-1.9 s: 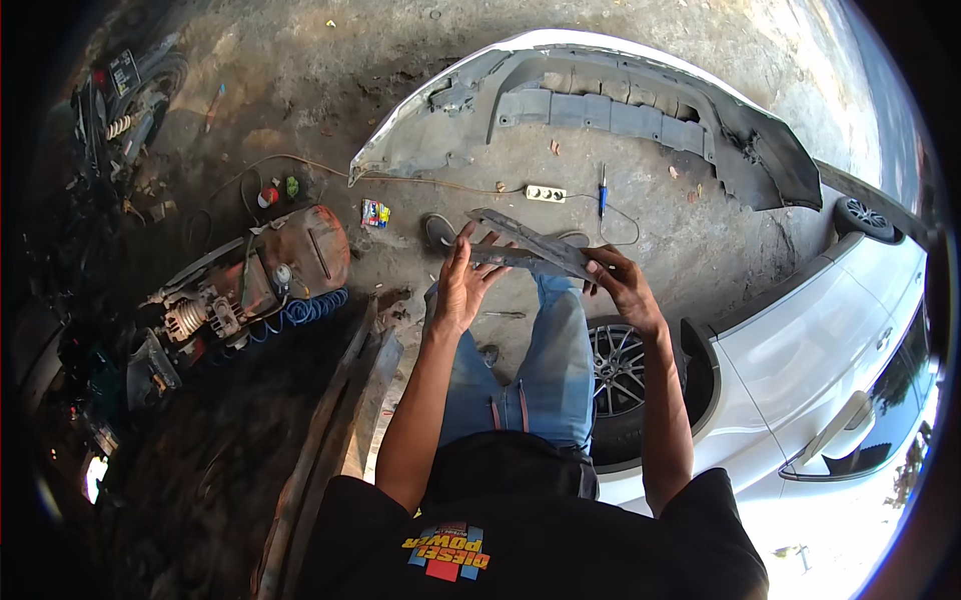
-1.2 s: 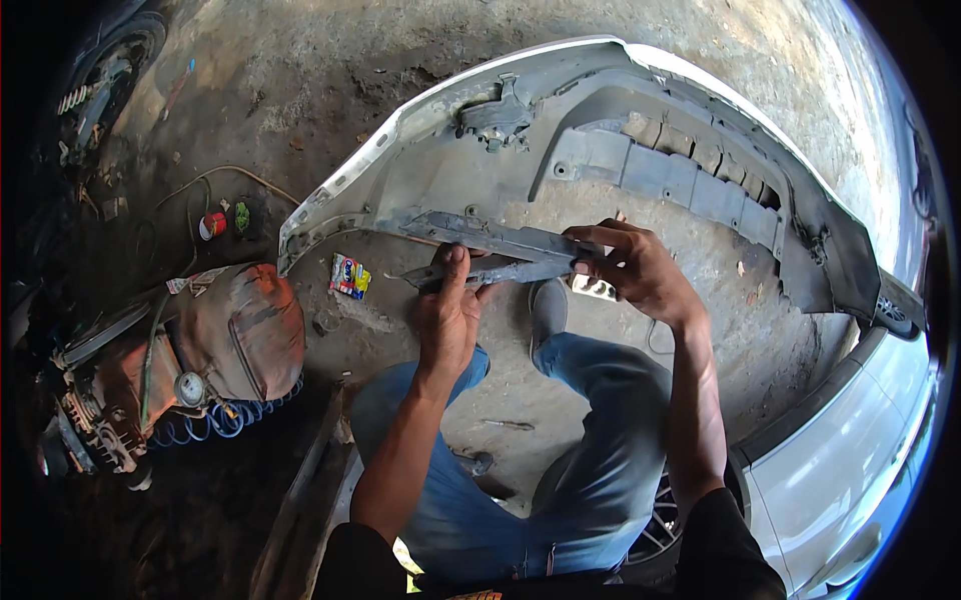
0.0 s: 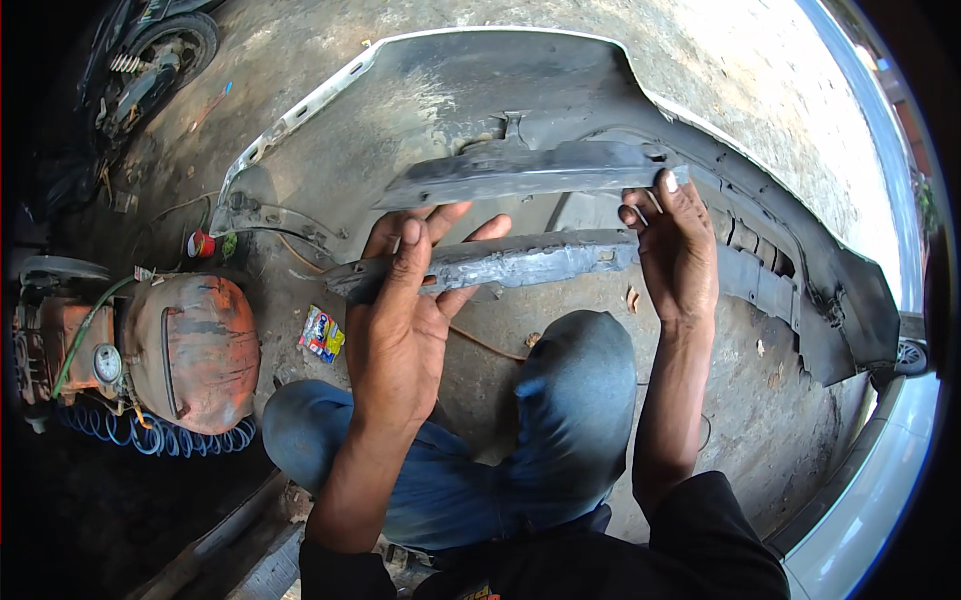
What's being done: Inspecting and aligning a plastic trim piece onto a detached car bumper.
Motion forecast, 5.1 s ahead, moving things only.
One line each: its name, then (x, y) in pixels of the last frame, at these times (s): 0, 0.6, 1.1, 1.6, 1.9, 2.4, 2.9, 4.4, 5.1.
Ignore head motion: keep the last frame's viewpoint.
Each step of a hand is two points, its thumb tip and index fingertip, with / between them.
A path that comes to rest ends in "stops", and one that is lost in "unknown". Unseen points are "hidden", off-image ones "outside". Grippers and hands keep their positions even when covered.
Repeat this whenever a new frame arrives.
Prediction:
long ribbed grey plastic trim piece: (488, 264) (452, 232) (292, 290) (385, 335) hidden hidden hidden (584, 87) (638, 204)
dark grey plastic trim piece: (526, 172) (630, 313) (636, 319) (636, 319) (636, 319) (636, 319) (636, 319) hidden hidden
white power strip: (607, 372) (607, 372) (607, 372) (632, 323) (629, 287) stops
left hand: (395, 229)/(439, 201) (383, 217)/(404, 172) (219, 256)/(241, 224) (387, 344)/(388, 342) (354, 453)/(352, 459) (429, 462)/(431, 467) (396, 447)/(398, 453) (485, 68)/(500, 101) (546, 109)/(584, 112)
right hand: (675, 180)/(658, 168) (668, 313)/(661, 312) (630, 366)/(634, 344) (626, 343)/(630, 309) (630, 300)/(627, 269) (589, 320)/(584, 294) (631, 270)/(629, 247) (660, 93)/(649, 78) (663, 81)/(626, 100)

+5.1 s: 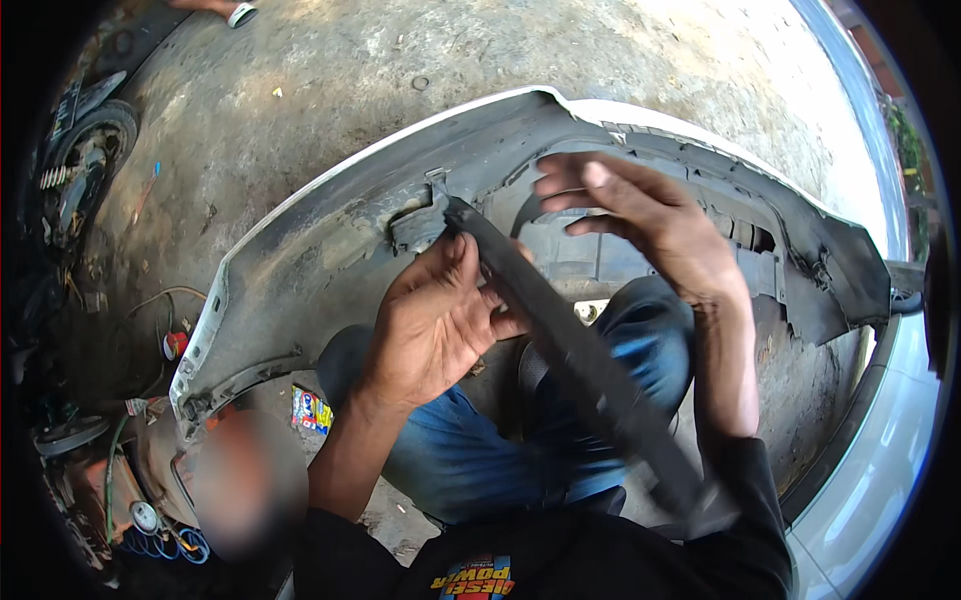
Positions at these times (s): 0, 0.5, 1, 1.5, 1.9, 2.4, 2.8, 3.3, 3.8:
long ribbed grey plastic trim piece: (574, 352) (423, 339) (426, 328) (426, 304) (427, 310) (424, 324) (407, 265) (429, 183) (408, 185)
left hand: (450, 239)/(500, 227) (415, 315)/(487, 293) (393, 288)/(465, 267) (382, 278)/(452, 256) (394, 269)/(469, 258) (405, 268)/(471, 262) (394, 186)/(487, 205) (320, 291)/(330, 204) (345, 241)/(369, 214)
right hand: (606, 163)/(559, 173) (464, 238)/(441, 221) (520, 186)/(509, 198) (524, 166)/(509, 183) (518, 183)/(513, 193) (516, 184)/(523, 195) (524, 179)/(503, 198) (551, 120)/(528, 141) (545, 120)/(515, 136)

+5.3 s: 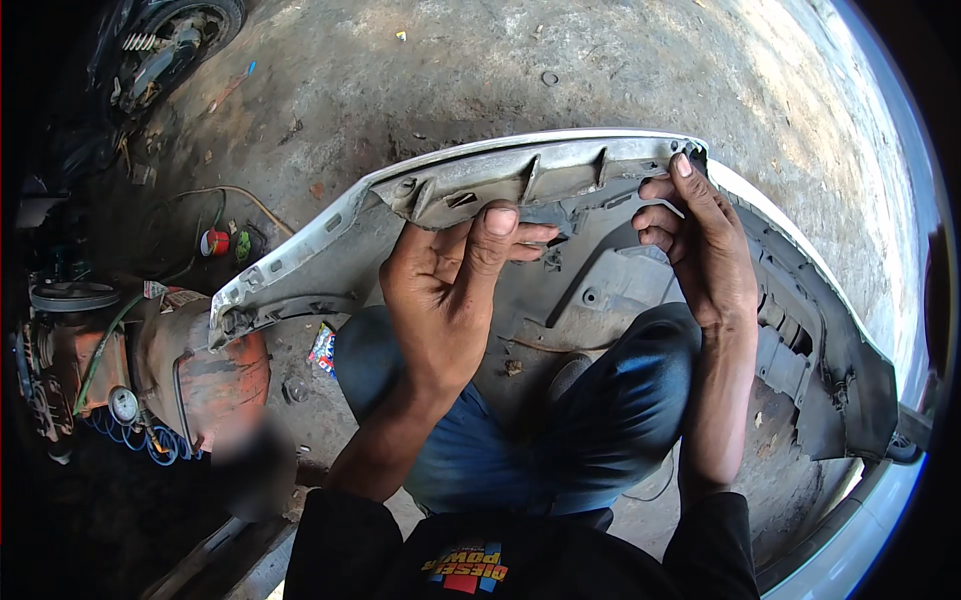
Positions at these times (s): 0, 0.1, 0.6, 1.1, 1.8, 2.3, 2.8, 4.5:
long ribbed grey plastic trim piece: (533, 174) (534, 173) (537, 192) (542, 201) (534, 171) (533, 167) (535, 170) (546, 180)
white detached car bumper: (601, 247) (601, 247) (601, 247) (601, 247) (601, 247) (601, 247) (601, 247) (633, 250)
left hand: (503, 215)/(502, 184) (505, 216)/(504, 186) (479, 212)/(506, 208) (493, 228)/(514, 221) (503, 215)/(495, 186) (487, 202)/(493, 192) (505, 211)/(505, 181) (488, 210)/(511, 232)
right hand: (689, 161)/(659, 175) (690, 161)/(658, 175) (688, 186)/(646, 217) (687, 202)/(647, 221) (676, 171)/(649, 183) (677, 171)/(647, 182) (675, 174)/(650, 188) (665, 190)/(693, 137)

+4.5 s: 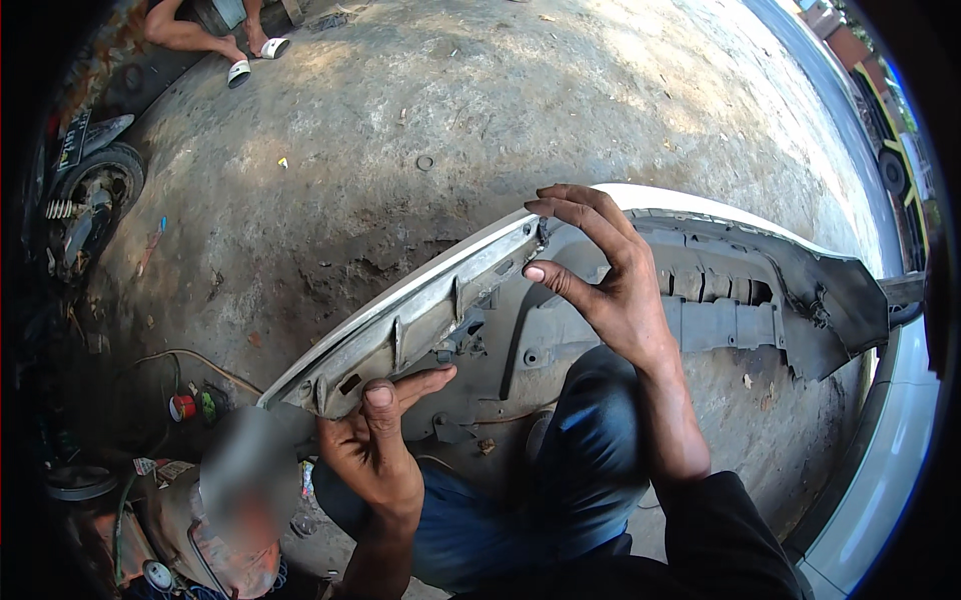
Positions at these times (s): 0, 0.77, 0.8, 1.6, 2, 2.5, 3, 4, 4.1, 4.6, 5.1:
long ribbed grey plastic trim piece: (408, 327) (429, 309) (429, 309) (440, 309) (439, 300) (429, 300) (433, 300) (432, 301) (431, 301) stops
white detached car bumper: (548, 307) (566, 303) (567, 303) (586, 262) (581, 294) (576, 290) stops
left hand: (363, 383)/(399, 379) (365, 386)/(383, 362) (368, 386)/(372, 356) (357, 397)/(395, 402) (354, 386)/(399, 380) (341, 384)/(382, 350) (348, 392)/(383, 356) (347, 391)/(383, 348) (344, 390)/(379, 349) (344, 398)/(371, 376) (336, 405)/(366, 381)
right hand: (531, 274)/(542, 208) (540, 268)/(553, 209) (540, 267)/(554, 209) (543, 273)/(561, 208) (553, 256)/(559, 203) (559, 231)/(561, 206) (561, 226)/(566, 211) (562, 225)/(567, 210) (561, 224)/(566, 209) (558, 225)/(564, 210) (554, 229)/(560, 210)

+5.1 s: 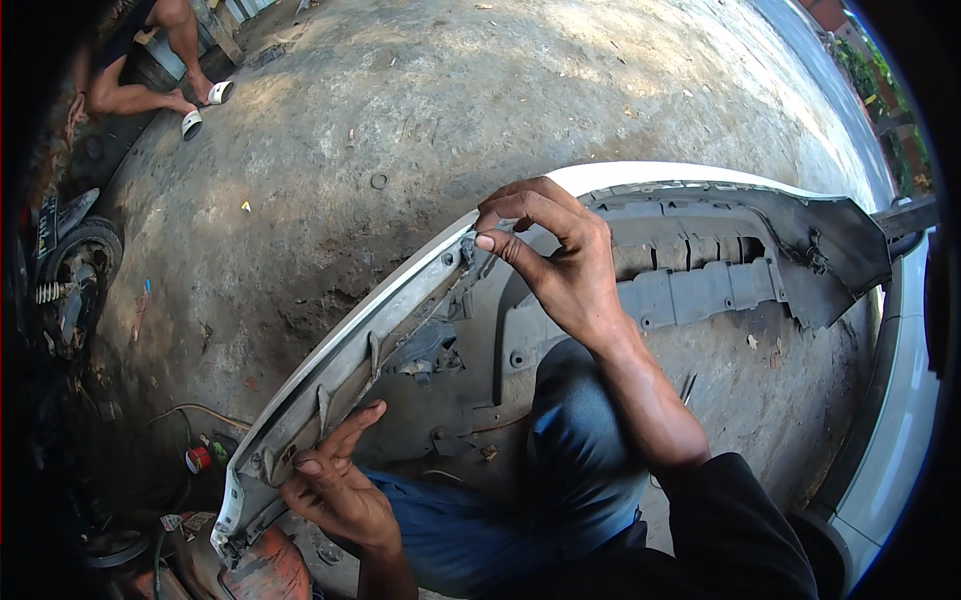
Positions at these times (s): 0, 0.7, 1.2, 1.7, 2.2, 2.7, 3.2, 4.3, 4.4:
long ribbed grey plastic trim piece: (357, 355) (358, 358) (349, 362) (351, 367) stops
white detached car bumper: (521, 300) (521, 300) (503, 305) (494, 308) (461, 327) (433, 348) (431, 353) (453, 334) (455, 332)
left hand: (294, 462)/(325, 430) (314, 442)/(351, 431) (308, 440)/(353, 438) (319, 433)/(354, 442) (322, 432)/(370, 433) (349, 427)/(334, 391) stops

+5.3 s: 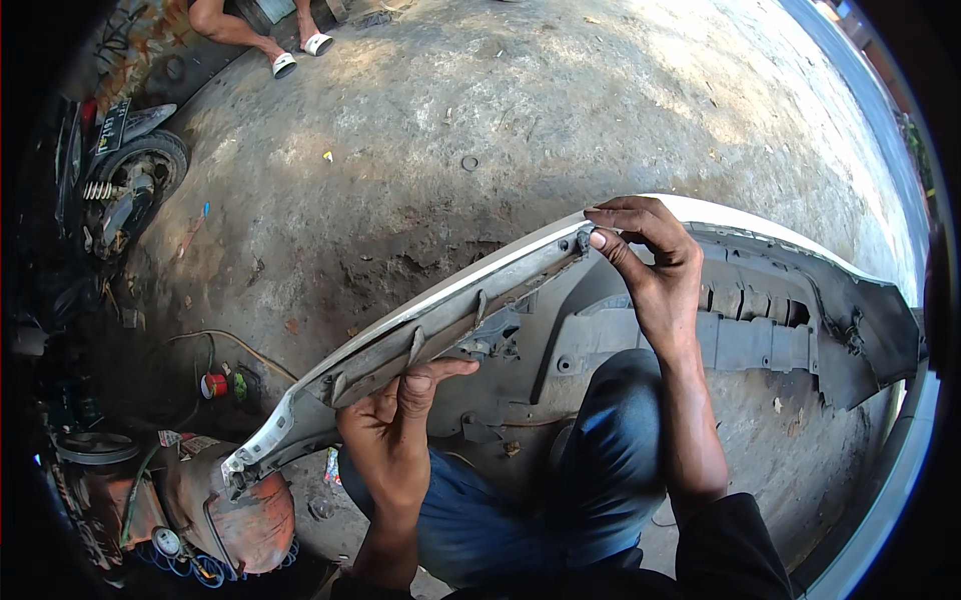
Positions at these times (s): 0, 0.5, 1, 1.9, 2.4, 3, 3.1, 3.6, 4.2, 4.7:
long ribbed grey plastic trim piece: (447, 327) (453, 331) (455, 329) (427, 277) (428, 272) (427, 282) (438, 280) (428, 287) (428, 281) (419, 269)
white detached car bumper: (580, 303) (576, 303) (553, 313) (511, 364) (510, 367) (521, 372) (546, 362) (529, 372) (651, 326) (621, 314)
left hand: (426, 370)/(427, 342) (435, 380)/(440, 343) (398, 345)/(420, 306) (417, 386)/(430, 313) (409, 387)/(423, 311) (393, 373)/(405, 293) (385, 345)/(372, 278) (389, 322)/(393, 287) (369, 315)/(355, 283) (352, 322)/(339, 286)
right hand: (594, 240)/(597, 218) (594, 238)/(596, 220) (592, 234)/(597, 217) (603, 209)/(601, 187) (607, 207)/(606, 186) (599, 214)/(599, 193) (594, 220)/(598, 198) (587, 222)/(610, 195) (589, 272)/(620, 257) (552, 274)/(507, 297)

